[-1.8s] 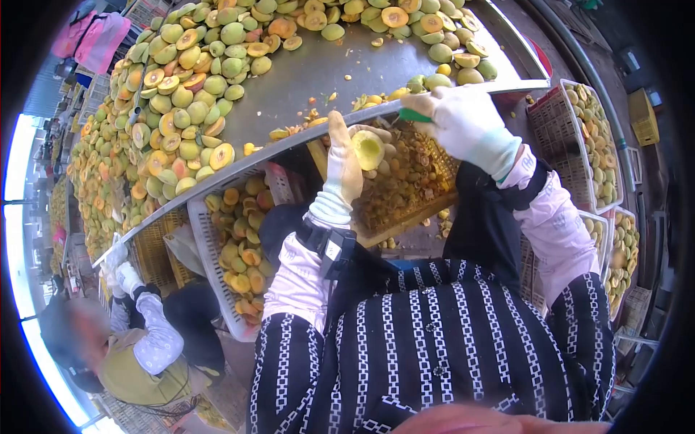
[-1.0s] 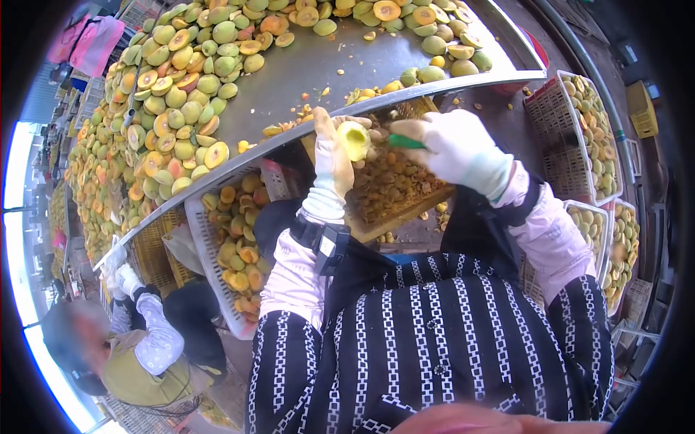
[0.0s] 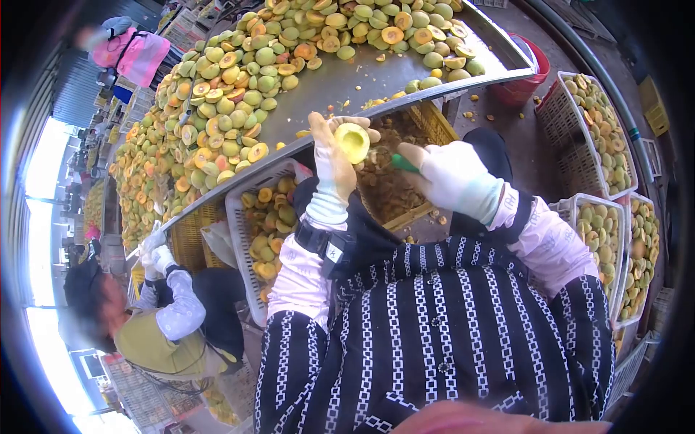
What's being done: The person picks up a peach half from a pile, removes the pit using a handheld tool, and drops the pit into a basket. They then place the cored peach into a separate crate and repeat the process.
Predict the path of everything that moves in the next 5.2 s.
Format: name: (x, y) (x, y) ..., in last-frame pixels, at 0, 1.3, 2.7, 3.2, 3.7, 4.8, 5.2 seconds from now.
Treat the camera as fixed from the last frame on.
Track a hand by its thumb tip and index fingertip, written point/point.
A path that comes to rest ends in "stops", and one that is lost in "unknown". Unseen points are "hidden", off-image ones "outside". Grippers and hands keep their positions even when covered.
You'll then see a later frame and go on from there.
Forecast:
green-handled pitting tool: (402, 163) (426, 162) (449, 161) (442, 129) (439, 140) (444, 151) (482, 150)
pale yellow-green peach half: (351, 143) (353, 157) hidden hidden hidden hidden hidden
yellow peach half with pit: hidden hidden hidden (332, 41) (327, 53) (339, 163) (335, 151)
left hand: (309, 114)/(362, 125) (318, 125)/(367, 142) (327, 57)/(325, 56) (345, 41)/(328, 39) (315, 50)/(321, 46) (319, 149)/(357, 139) (314, 140)/(341, 128)
right hand: (412, 177)/(416, 159) (432, 173)/(426, 152) (457, 164)/(458, 160) (448, 132)/(451, 131) (444, 144)/(447, 143) (446, 167)/(440, 155) (477, 157)/(469, 153)

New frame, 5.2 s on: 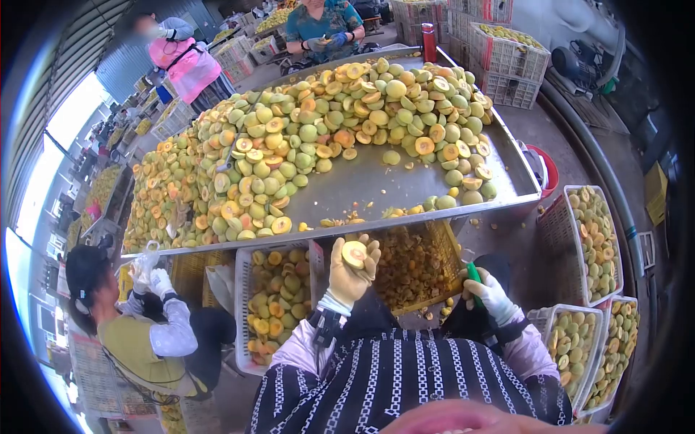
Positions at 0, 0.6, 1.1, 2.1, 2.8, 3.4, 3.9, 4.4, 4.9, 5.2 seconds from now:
green-handled pitting tool: (474, 276) (450, 252) (447, 243) (449, 245) (448, 243) (447, 243) (453, 251) (454, 277) (424, 268) (440, 248)
yellow peach half with pit: (354, 255) (350, 206) (358, 200) (356, 200) (357, 201) (358, 200) (353, 210) (395, 265) (402, 257) (399, 254)
left hand: (339, 241)/(364, 237) (336, 193)/(354, 190) (357, 188)/(361, 185) (352, 189)/(358, 186) (356, 190)/(360, 187) (356, 189)/(360, 186) (334, 197)/(360, 191) (373, 248)/(401, 238) (380, 250)/(403, 231) (379, 245)/(398, 230)
right hand: (468, 282)/(463, 275) (448, 254)/(436, 254) (446, 246)/(433, 242) (448, 251)/(435, 246) (447, 250)/(435, 245) (445, 248)/(434, 244) (453, 256)/(441, 251) (451, 294)/(451, 264) (415, 280)/(420, 250) (432, 257)/(430, 243)

